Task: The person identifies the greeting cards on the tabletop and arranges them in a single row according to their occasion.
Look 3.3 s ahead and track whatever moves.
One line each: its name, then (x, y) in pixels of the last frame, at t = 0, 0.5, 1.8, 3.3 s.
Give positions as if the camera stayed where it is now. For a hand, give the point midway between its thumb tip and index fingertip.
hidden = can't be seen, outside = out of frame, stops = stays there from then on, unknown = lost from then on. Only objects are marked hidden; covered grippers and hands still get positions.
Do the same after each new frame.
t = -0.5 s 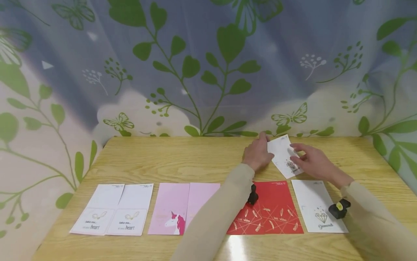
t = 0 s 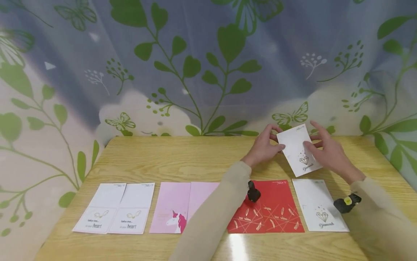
white greeting card with diamond design: (300, 150) (324, 159) (356, 196) (357, 205)
left hand: (279, 139) (299, 145) (322, 173) (312, 193)
right hand: (302, 132) (324, 138) (353, 170) (352, 183)

